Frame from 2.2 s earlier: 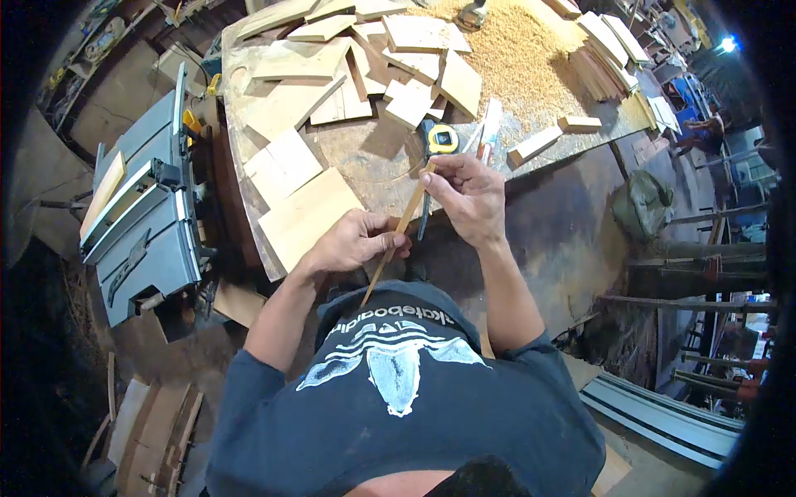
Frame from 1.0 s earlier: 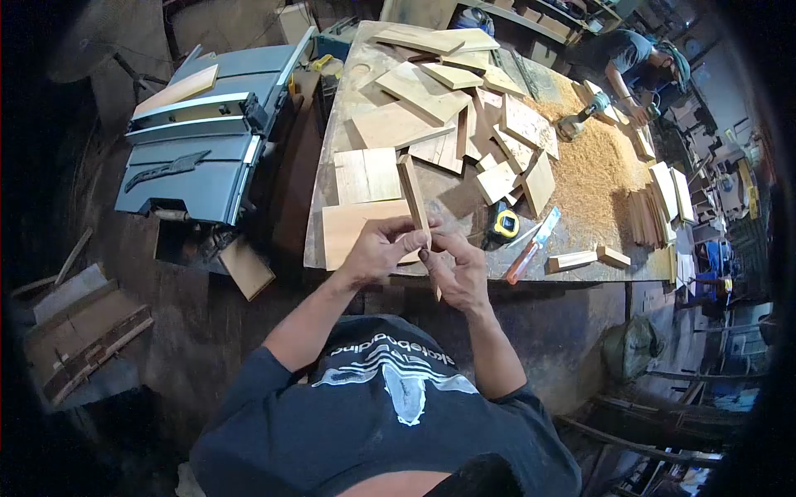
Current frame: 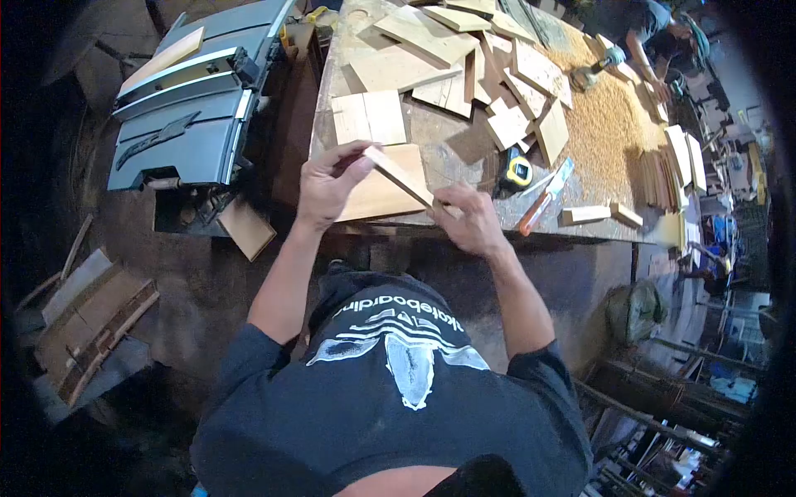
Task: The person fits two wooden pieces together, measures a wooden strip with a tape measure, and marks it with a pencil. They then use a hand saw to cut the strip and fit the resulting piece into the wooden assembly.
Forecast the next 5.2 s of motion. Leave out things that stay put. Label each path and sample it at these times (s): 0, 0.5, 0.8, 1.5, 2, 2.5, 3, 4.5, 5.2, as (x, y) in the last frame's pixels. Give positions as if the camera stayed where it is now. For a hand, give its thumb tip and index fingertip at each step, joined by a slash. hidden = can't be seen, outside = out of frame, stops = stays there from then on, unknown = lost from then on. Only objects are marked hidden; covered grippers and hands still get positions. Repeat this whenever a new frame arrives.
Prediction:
thin wooden strip: (405, 181) (423, 182) (424, 178) (425, 182) (434, 183) stops
hand saw with red-brown handle: (546, 196) (546, 196) (546, 196) (546, 196) (555, 191) (531, 216) (448, 201) (438, 192) (443, 220)
left hand: (368, 161)/(371, 144) (401, 193)/(412, 182) (402, 194)/(413, 184) (412, 194)/(416, 182) (424, 191)/(420, 180) stops
right hand: (435, 210)/(438, 201) (429, 194)/(431, 191) (431, 192)/(433, 187) (433, 191)/(430, 180) (530, 208)/(547, 199) (514, 242)/(536, 217) (450, 244)/(456, 209) (451, 238)/(454, 203) (452, 262)/(457, 229)

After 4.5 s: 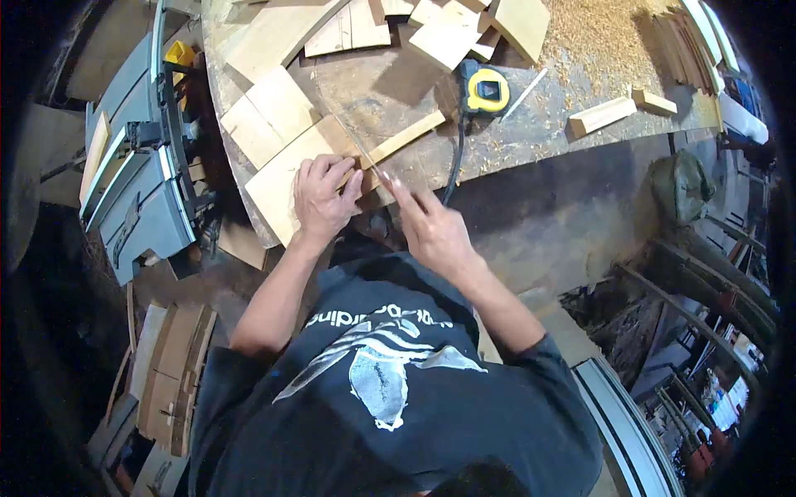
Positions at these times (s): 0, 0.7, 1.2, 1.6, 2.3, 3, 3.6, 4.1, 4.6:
thin wooden strip: (369, 158) (367, 160) (353, 170) (352, 171) (355, 246) (592, 284) (679, 243) (666, 137) (631, 107)
hand saw with red-brown handle: (377, 170) (397, 200) (382, 170) (505, 156) (532, 90) stops
left hand: (359, 176)/(351, 163) (359, 172)/(352, 161) (359, 175)/(352, 163) (359, 177)/(349, 162) (353, 244)/(360, 224) (566, 299)/(568, 284) (632, 138)/(625, 123) (603, 130)/(593, 102) (600, 128)/(592, 114)
right hand: (415, 220)/(400, 181) (426, 247)/(415, 212) (412, 215)/(401, 180) (492, 202)/(520, 175) (369, 272)/(363, 255) (599, 299)/(602, 281) (675, 254)/(677, 242) (663, 153)/(669, 137) (637, 119)/(633, 106)

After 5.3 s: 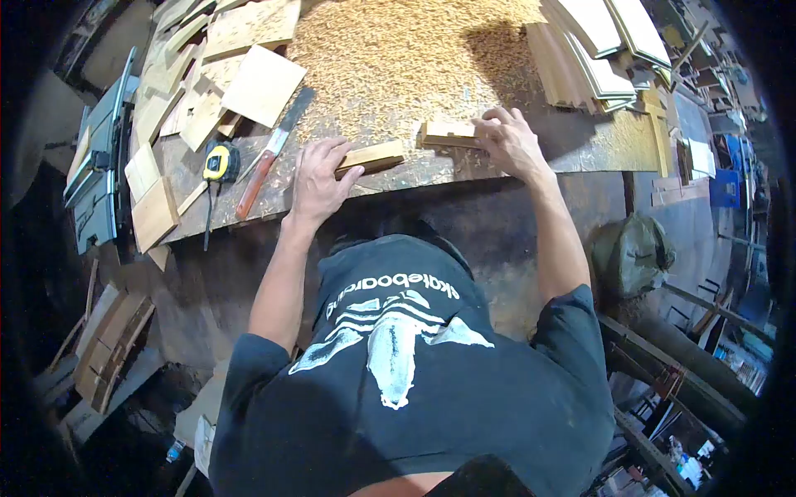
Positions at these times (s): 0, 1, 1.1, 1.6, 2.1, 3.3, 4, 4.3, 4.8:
thin wooden strip: (458, 129) (474, 129) (472, 129) (471, 129) (475, 130) (344, 161) (400, 88) (381, 149) (383, 170)
grooved wooden block: (363, 159) (339, 169) (339, 169) (339, 169) (339, 169) (337, 172) (322, 173) stops
left hand: (358, 171)/(349, 145) (438, 132)/(438, 116) (434, 133)/(433, 117) (425, 138)/(418, 113) (438, 135)/(433, 120) (311, 178)/(306, 165) (351, 170)/(328, 144) (371, 164)/(371, 157) (388, 206)/(390, 199)
right hand: (481, 144)/(476, 125) (508, 147)/(509, 133) (508, 147)/(508, 132) (509, 148)/(510, 128) (509, 147)/(510, 129) (388, 175)/(395, 156) (441, 121)/(436, 119) (426, 180)/(415, 194) (426, 202)/(419, 214)

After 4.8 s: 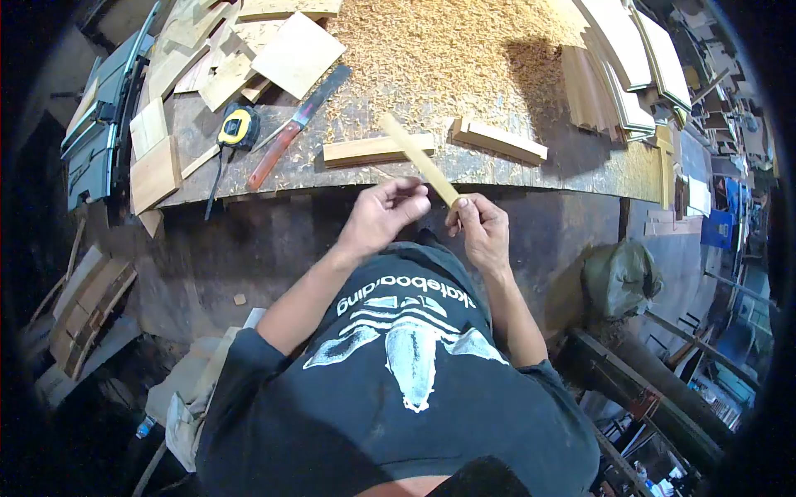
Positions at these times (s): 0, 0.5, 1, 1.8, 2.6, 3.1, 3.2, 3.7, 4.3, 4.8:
thin wooden strip: (420, 160) (435, 123) (406, 150) (399, 150) (395, 151) (393, 150) (393, 151) (406, 150) stops
grooved wooden block: (378, 150) (378, 150) (382, 162) (397, 159) (392, 158) (386, 157) (387, 158) (404, 158) (419, 161) (416, 162)
left hand: (424, 196)/(424, 190) (359, 170)/(345, 139) (365, 178)/(360, 153) (357, 161)/(357, 152) (352, 160)/(349, 135) (351, 163)/(341, 126) (351, 162)/(341, 126) (381, 159)/(383, 144) (380, 167)/(382, 155) (372, 167)/(376, 149)
right hand: (459, 199)/(449, 210) (478, 159)/(470, 160) (455, 170)/(451, 160) (447, 159)/(443, 152) (443, 157)/(443, 150) (445, 158)/(442, 149) (445, 158)/(443, 148) (439, 159)/(438, 147) (452, 168)/(454, 138) (445, 165)/(441, 155)

